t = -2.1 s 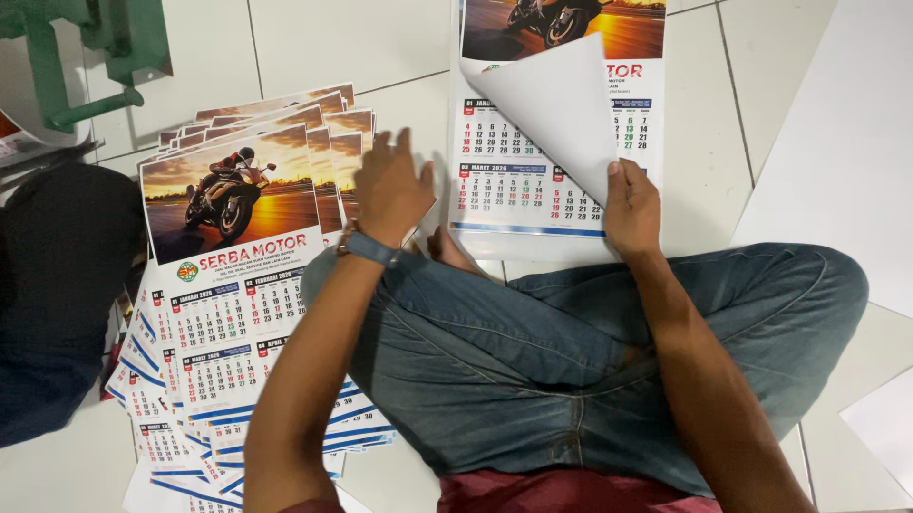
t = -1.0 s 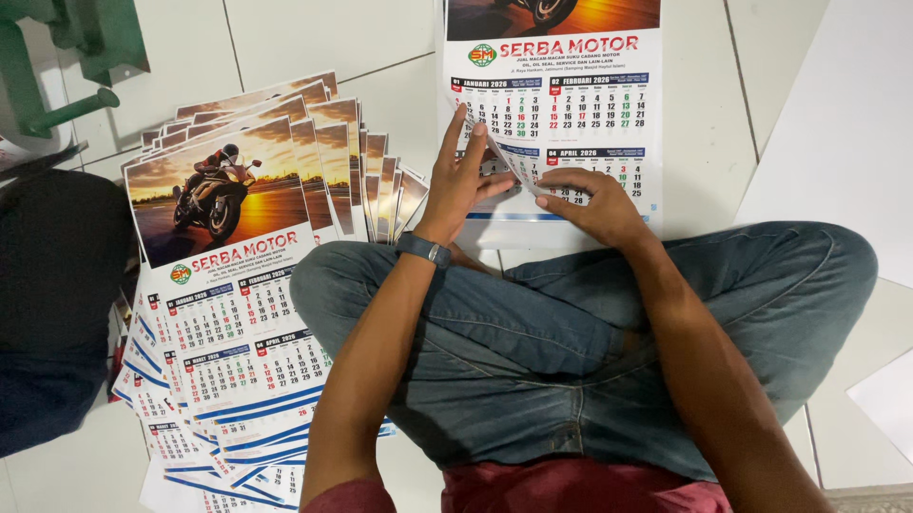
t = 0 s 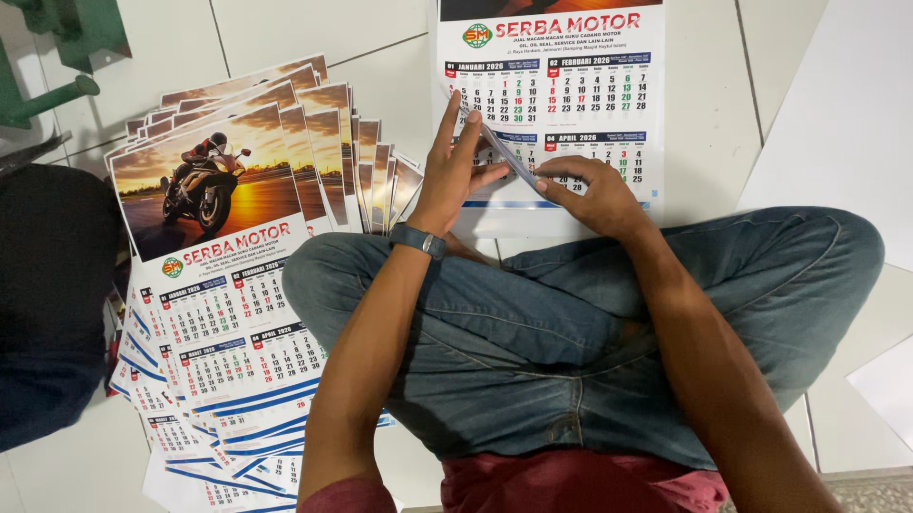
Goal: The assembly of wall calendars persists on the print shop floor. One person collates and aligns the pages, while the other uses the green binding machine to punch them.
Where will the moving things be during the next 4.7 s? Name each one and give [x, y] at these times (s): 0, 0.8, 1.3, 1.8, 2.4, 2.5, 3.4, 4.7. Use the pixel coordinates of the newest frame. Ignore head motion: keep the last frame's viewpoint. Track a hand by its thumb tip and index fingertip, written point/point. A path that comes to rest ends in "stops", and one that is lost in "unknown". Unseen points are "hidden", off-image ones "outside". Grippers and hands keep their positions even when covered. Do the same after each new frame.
motorcycle calendar page set: [549, 71] [555, 73] [556, 77] [556, 81] [561, 69] [575, 67] [772, 80] [759, 74]
left hand: [477, 116]/[457, 89] [474, 123]/[456, 92] [477, 125]/[460, 95] [479, 125]/[453, 98] [469, 181]/[455, 137] [471, 187]/[466, 150] [460, 148]/[453, 127] [478, 155]/[449, 133]
right hand: [539, 184]/[536, 173] [546, 191]/[530, 173] [531, 195]/[527, 177] [539, 189]/[534, 168] [580, 151]/[567, 128] [607, 134]/[596, 114] [815, 107]/[796, 100] [787, 127]/[821, 108]

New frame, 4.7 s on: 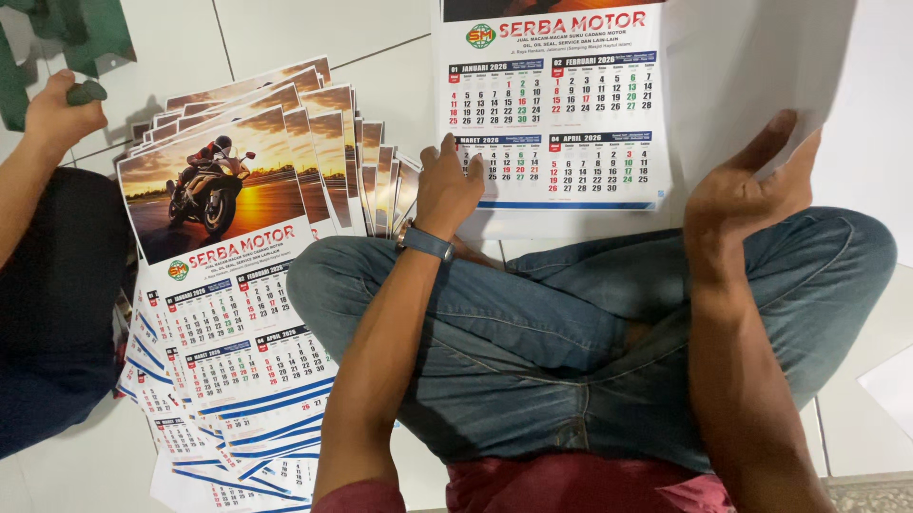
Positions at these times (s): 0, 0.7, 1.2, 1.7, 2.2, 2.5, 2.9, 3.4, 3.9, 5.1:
motorcycle calendar page set: [749, 71] [414, 74] [236, 213] [241, 229] [233, 244] [233, 244] [233, 244] [233, 244] [233, 244] hidden
motorcycle calendar page set: [553, 78] [553, 78] [553, 78] [532, 90] [699, 63] [818, 65] [556, 103] [525, 68] [385, 77] [245, 232]
left hand: [477, 156]/[449, 135] [337, 136]/[316, 96] [162, 308]/[165, 285] [214, 267]/[183, 251] [492, 170]/[483, 140] [506, 168]/[491, 159] [432, 95]/[449, 84] [446, 124]/[448, 107] [285, 147]/[287, 132] [202, 328]/[159, 325]
right hand: [783, 123]/[817, 105] [535, 221]/[531, 177] [531, 213]/[529, 172] [610, 128]/[605, 158] [741, 125]/[714, 129] [862, 139]/[864, 127] [570, 179]/[552, 168] [543, 201]/[534, 180] [546, 210]/[544, 176] [538, 213]/[529, 186]

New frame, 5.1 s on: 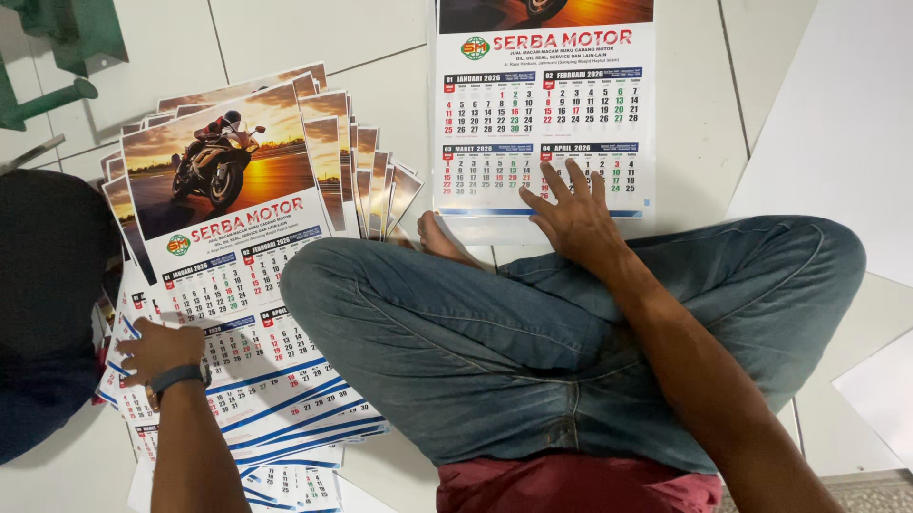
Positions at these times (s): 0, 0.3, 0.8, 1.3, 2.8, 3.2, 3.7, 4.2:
motorcycle calendar page set: [546, 78] [546, 78] [543, 76] [617, 71] [553, 84] [575, 84] [582, 88] [590, 88]
left hand: [190, 329]/[146, 325] [223, 250]/[189, 226] [404, 136]/[380, 95] [451, 170]/[435, 138] [525, 163]/[466, 97] [529, 171]/[488, 107] [531, 178]/[492, 110] [532, 177]/[497, 113]
right hand: [534, 218]/[526, 191] [535, 213]/[526, 195] [540, 201]/[535, 196] [672, 127]/[660, 121] [552, 190]/[543, 180] [540, 195]/[533, 179] [529, 198]/[525, 178] [530, 198]/[525, 180]

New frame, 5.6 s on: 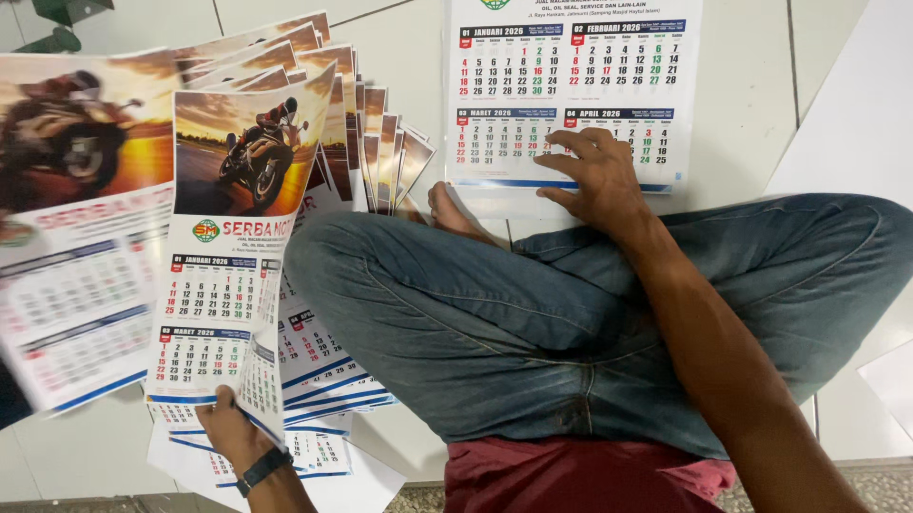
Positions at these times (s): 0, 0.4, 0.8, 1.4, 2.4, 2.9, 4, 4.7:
motorcycle calendar page set: [568, 64] [572, 64] [579, 63] [647, 18] [876, 37] [596, 14] [220, 210] [240, 244]
left hand: [224, 389]/[218, 388] [233, 383]/[230, 394] [221, 333]/[161, 345] [580, 171]/[557, 120] [537, 158]/[495, 114] [443, 105]/[447, 51] [161, 336]/[156, 314] [180, 260]/[138, 241]
right hand: [543, 190]/[539, 159] [550, 177]/[543, 161] [598, 133]/[586, 135] [689, 102]/[671, 97] outside [610, 156]/[595, 143] [554, 201]/[550, 151] [563, 180]/[555, 159]

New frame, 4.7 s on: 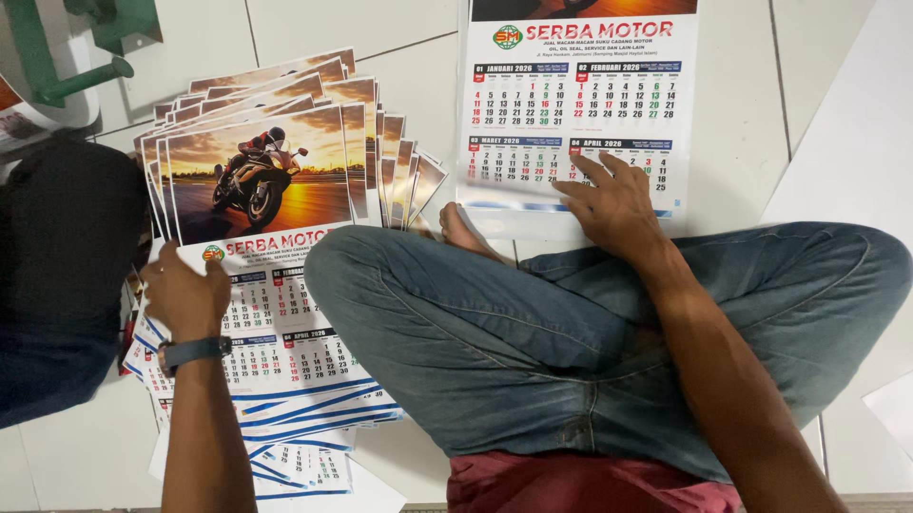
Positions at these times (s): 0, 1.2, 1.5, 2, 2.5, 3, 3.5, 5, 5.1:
motorcycle calendar page set: [578, 74] [824, 68] [879, 70] [623, 94] [577, 54] [370, 58] [258, 225] [280, 243] [280, 243]
motorcycle calendar page set: hidden [584, 71] [584, 71] [584, 71] [584, 71] [584, 71] [584, 71] [664, 61] [676, 57]
left hand: [212, 265]/[175, 246] [539, 217]/[545, 177] [541, 216]/[544, 176] [497, 150]/[506, 84] [534, 166]/[518, 149] [334, 173]/[311, 159] [203, 348]/[194, 336] [362, 190]/[332, 155] [464, 171]/[447, 131]
right hand: [569, 200]/[562, 181] [878, 133]/[853, 130] outside [627, 170]/[608, 156] [579, 185]/[565, 174] [575, 198]/[577, 162] [566, 219]/[566, 172] [718, 132]/[694, 129] [731, 132]/[707, 125]

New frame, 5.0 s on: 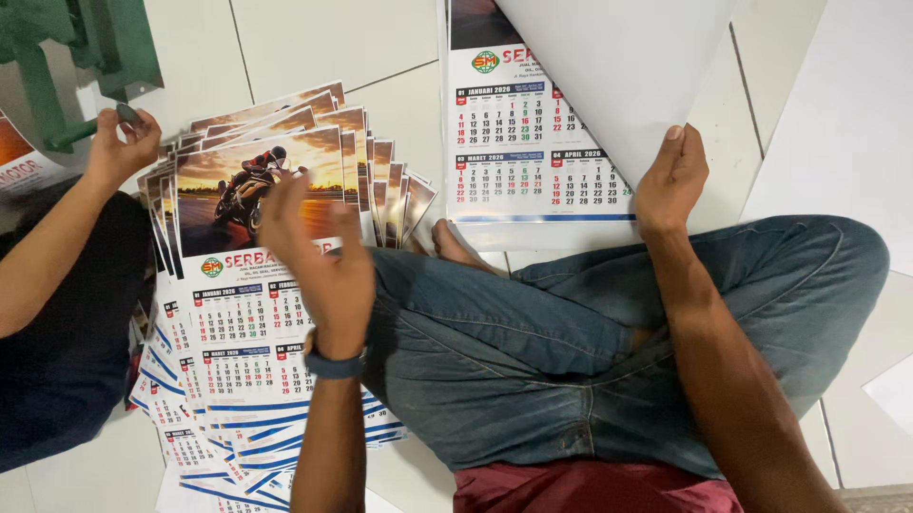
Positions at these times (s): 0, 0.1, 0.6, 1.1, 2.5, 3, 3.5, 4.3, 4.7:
motorcycle calendar page set: [628, 71] [639, 67] [764, 52] [730, 35] [207, 173] [250, 272] stops
motorcycle calendar page set: [511, 103] [511, 103] [511, 103] [511, 103] [511, 103] [511, 103] [540, 94] [686, 42] [764, 33]
left hand: [339, 208]/[308, 177] [436, 185]/[418, 149] [514, 230]/[505, 202] [579, 229]/[523, 140] [186, 351]/[174, 343] [250, 413]/[244, 421] [239, 316]/[177, 323] [524, 217]/[514, 184] [537, 209]/[523, 176]
right hand: [685, 134]/[663, 133] [697, 133]/[675, 128] [830, 131]/[791, 147] [690, 143]/[674, 131] [538, 228]/[532, 193] [537, 231]/[534, 195] [611, 153]/[594, 156] [732, 128]/[708, 132] [817, 136]/[790, 143]

